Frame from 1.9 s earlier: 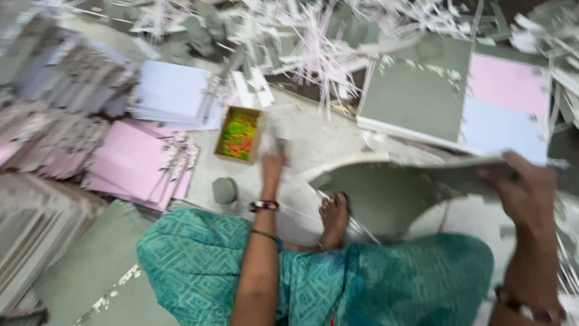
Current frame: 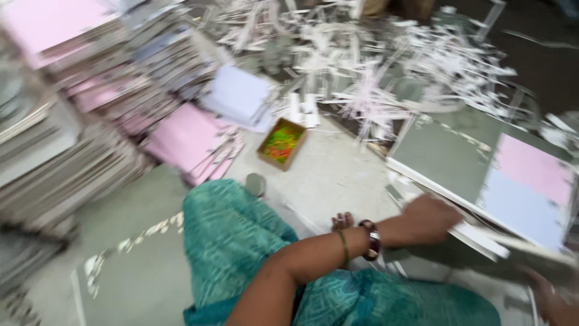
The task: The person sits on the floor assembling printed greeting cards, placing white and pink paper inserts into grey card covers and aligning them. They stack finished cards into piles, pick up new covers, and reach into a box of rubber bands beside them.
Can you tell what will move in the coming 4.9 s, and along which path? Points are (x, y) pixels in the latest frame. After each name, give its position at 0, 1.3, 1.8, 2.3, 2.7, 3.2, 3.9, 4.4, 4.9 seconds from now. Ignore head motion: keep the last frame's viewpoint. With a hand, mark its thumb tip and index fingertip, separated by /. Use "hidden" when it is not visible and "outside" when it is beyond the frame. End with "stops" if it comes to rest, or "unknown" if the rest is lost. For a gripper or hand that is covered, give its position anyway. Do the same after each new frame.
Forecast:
stack of grey floral card sheets: (475, 258) (456, 239) (434, 242) (435, 256) (444, 263) (447, 251) (445, 250) (443, 251) (440, 254)
long grey and white offcut strips: (443, 222) (352, 178) (283, 148) (332, 81) (374, 23) (374, 23) hidden hidden hidden
left hand: (443, 230)/(450, 225) (360, 184)/(362, 184) (250, 149)/(272, 152) unknown

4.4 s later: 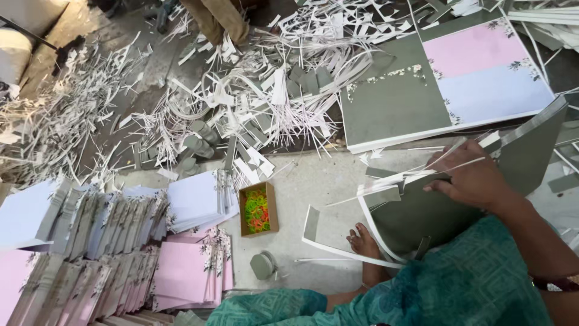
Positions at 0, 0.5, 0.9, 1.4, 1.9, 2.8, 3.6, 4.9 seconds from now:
stack of grey floral card sheets: (457, 192) (456, 197) (460, 194) (457, 212) (452, 208) (450, 208) (448, 199) (470, 217)
bunch of white and grey edge trimmings: hidden hidden hidden hidden hidden (395, 201) (390, 196) (413, 212)
left hand: (355, 214)/(347, 222) (421, 257)/(412, 230) (402, 188)/(390, 184) (417, 242)/(404, 252) (409, 232)/(398, 237) (390, 214)/(391, 210) (397, 212)/(390, 207) (407, 218)/(395, 209)
right hand: (427, 189)/(428, 168) (429, 187)/(431, 169) (424, 195)/(430, 173) (421, 215)/(442, 218) (412, 192)/(426, 198) (413, 210)/(413, 190) (406, 190)/(391, 182) (406, 219)/(428, 209)

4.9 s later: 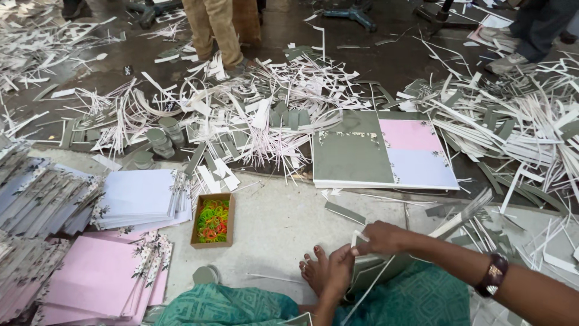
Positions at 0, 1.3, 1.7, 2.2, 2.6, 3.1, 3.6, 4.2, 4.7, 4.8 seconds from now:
stack of grey floral card sheets: (403, 255) (429, 238) (451, 250) (439, 254) (411, 239) (406, 225) (415, 228) (414, 199) (411, 218) (411, 223)
bunch of white and grey edge trimmings: (360, 246) (373, 264) (375, 247) (331, 223) (320, 226) stops
left hand: (355, 249)/(344, 242) (384, 284)/(376, 274) (389, 307)/(391, 295) (380, 281)/(382, 270) (366, 246)/(364, 234) (354, 244)/(351, 236) (351, 245)/(340, 229) (367, 248)/(362, 245) (349, 245)/(335, 240) (361, 245)/(341, 230)
right hand: (353, 251)/(369, 247) (370, 256)/(377, 264) (380, 238)/(386, 246) (375, 185)/(372, 174) (430, 243)/(428, 203) (452, 197)/(457, 182) (465, 199)/(463, 185) (450, 170)/(459, 162) (409, 200)/(410, 184) (417, 204)/(414, 189)

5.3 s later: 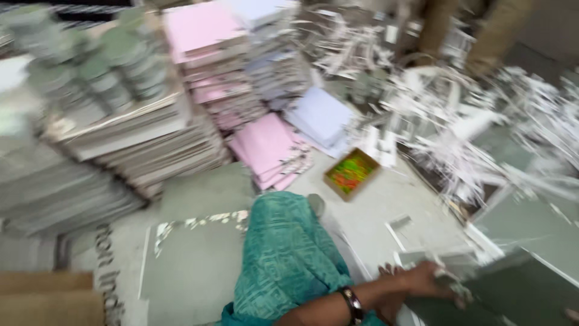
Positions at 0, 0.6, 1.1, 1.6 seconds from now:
stack of grey floral card sheets: (511, 294) (506, 271) (502, 255) (500, 251)
left hand: (458, 304)/(457, 284) (456, 289)/(460, 287) (449, 288)/(449, 283) (445, 292)/(441, 287)
right hand: (530, 283)/(541, 280) (418, 257)/(409, 264) (421, 257)/(406, 265) (421, 256)/(403, 264)

